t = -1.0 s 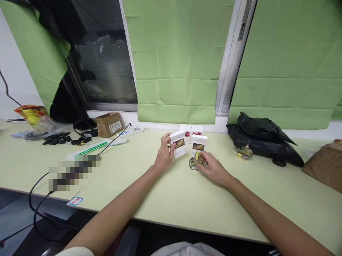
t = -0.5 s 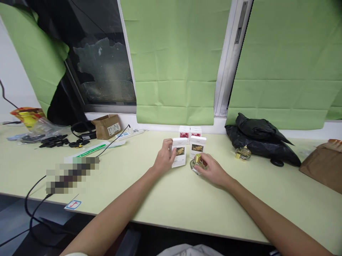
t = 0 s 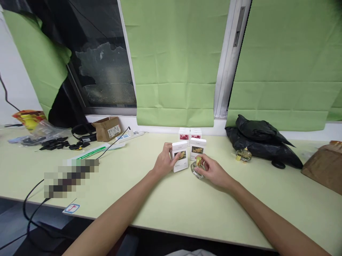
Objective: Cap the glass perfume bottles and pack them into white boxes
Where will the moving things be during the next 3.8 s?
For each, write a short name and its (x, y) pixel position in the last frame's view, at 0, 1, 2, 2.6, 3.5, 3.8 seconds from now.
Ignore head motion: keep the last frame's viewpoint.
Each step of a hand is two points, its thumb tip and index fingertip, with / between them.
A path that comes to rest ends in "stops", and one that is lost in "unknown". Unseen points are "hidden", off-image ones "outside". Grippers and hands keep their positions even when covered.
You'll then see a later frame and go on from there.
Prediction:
white perfume box with yellow picture: (180, 156) (183, 152) (187, 165) (194, 165) stops
round glass perfume bottle: (198, 169) (202, 156) (190, 164) (196, 152) (190, 149) hidden
left hand: (178, 154)/(174, 149) (176, 157)/(179, 156) (190, 168)/(191, 158) (199, 163)/(195, 160) (196, 161)/(196, 157) (196, 161)/(196, 157)
right hand: (196, 168)/(196, 160) (205, 155)/(206, 155) (196, 167)/(192, 160) (202, 155)/(200, 144) (196, 162)/(191, 149) (197, 160)/(193, 149)

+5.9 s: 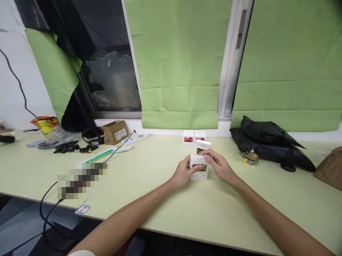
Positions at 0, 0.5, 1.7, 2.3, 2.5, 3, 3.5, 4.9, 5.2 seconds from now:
left hand: (202, 165)/(200, 162) (202, 168)/(199, 161) (193, 163)/(195, 161) (198, 164)/(190, 154) (197, 164)/(190, 154) (196, 164)/(191, 160) (196, 164)/(194, 160) (195, 164)/(191, 160) (196, 164)/(190, 160)
right hand: (205, 156)/(200, 157) (205, 157)/(200, 157) (200, 164)/(200, 152) (209, 156)/(209, 151) (211, 156)/(211, 153) (213, 158)/(206, 155) (211, 162)/(203, 161) (204, 165)/(202, 159) (204, 162)/(208, 156)

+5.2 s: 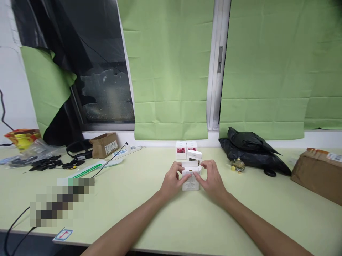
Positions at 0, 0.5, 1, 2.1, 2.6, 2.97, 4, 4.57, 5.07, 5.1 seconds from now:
white perfume box with yellow picture: (190, 177) (190, 175) (190, 174) (185, 176) (185, 176) (185, 170) (179, 159) (183, 157) (183, 152) (183, 152)
left hand: (188, 176)/(183, 171) (187, 176)/(184, 171) (185, 173)/(185, 171) (186, 177)/(187, 173) (180, 173)/(185, 169) (185, 177)/(185, 162) (172, 166)/(171, 159) (175, 166)/(172, 161) (183, 159)/(175, 155) (182, 159)/(175, 155)
right hand: (196, 173)/(200, 166) (194, 176)/(196, 168) (198, 169)/(193, 163) (198, 174)/(193, 172) (190, 183)/(189, 167) (192, 182)/(189, 166) (200, 169)/(203, 159) (200, 169)/(199, 162) stops

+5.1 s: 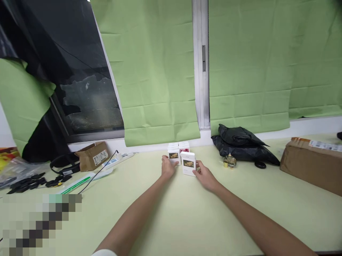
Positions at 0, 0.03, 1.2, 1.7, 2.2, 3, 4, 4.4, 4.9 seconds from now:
white perfume box with yellow picture: (188, 164) (188, 164) (190, 163) (190, 162) (183, 169) (175, 163) stops
round glass perfume bottle: (230, 161) (230, 161) (230, 161) (230, 161) (230, 161) (234, 159) (188, 177) (187, 179) (187, 180)
left hand: (177, 161)/(169, 158) (176, 161)/(169, 158) (180, 157)/(171, 155) (177, 164)/(165, 156) (182, 173)/(175, 161) (173, 171)/(166, 160) (189, 184)/(186, 173) (188, 184)/(185, 177) (188, 186)/(185, 176)
right hand: (194, 170)/(193, 164) (195, 170)/(193, 164) (195, 170)/(193, 164) (196, 169)/(194, 163) (190, 176)/(188, 167) (229, 156)/(236, 155) (189, 174)/(188, 171) (193, 172)/(192, 168) (228, 166)/(233, 164)

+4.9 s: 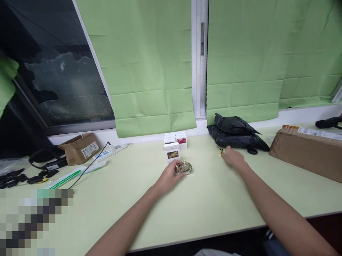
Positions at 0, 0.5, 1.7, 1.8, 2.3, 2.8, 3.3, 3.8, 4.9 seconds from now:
right hand: (222, 153)/(226, 152) (219, 144)/(217, 144) (187, 161)/(186, 164) (187, 161)/(186, 165) (187, 161)/(187, 164) (187, 161)/(187, 164) (186, 161)/(188, 164) (186, 161)/(186, 163) (186, 162)/(184, 161)

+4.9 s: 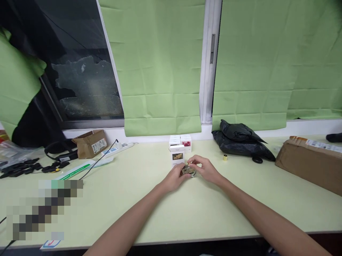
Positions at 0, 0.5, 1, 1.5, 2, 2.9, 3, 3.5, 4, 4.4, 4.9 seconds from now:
gold perfume cap: (225, 157) (225, 157) (225, 157) (225, 157) (225, 157) (225, 157) (224, 157) (218, 158) (214, 158) (213, 156) (190, 159)
left hand: (192, 175)/(190, 171) (192, 175)/(189, 171) (192, 175)/(189, 172) (192, 175)/(189, 171) (192, 175)/(190, 171) (192, 176)/(190, 169) (192, 176)/(189, 164) (190, 170)/(192, 164) (190, 169)/(192, 164) (190, 169)/(191, 163) (192, 172)/(188, 163)
right hand: (191, 165)/(189, 164) (190, 165)/(191, 167) (190, 164)/(193, 166) (191, 164)/(193, 168) (190, 164)/(192, 167) (203, 155)/(202, 154) (214, 151)/(213, 152) (224, 158)/(224, 155) (216, 159)/(213, 157) (213, 156)/(212, 153) (194, 161)/(190, 157)

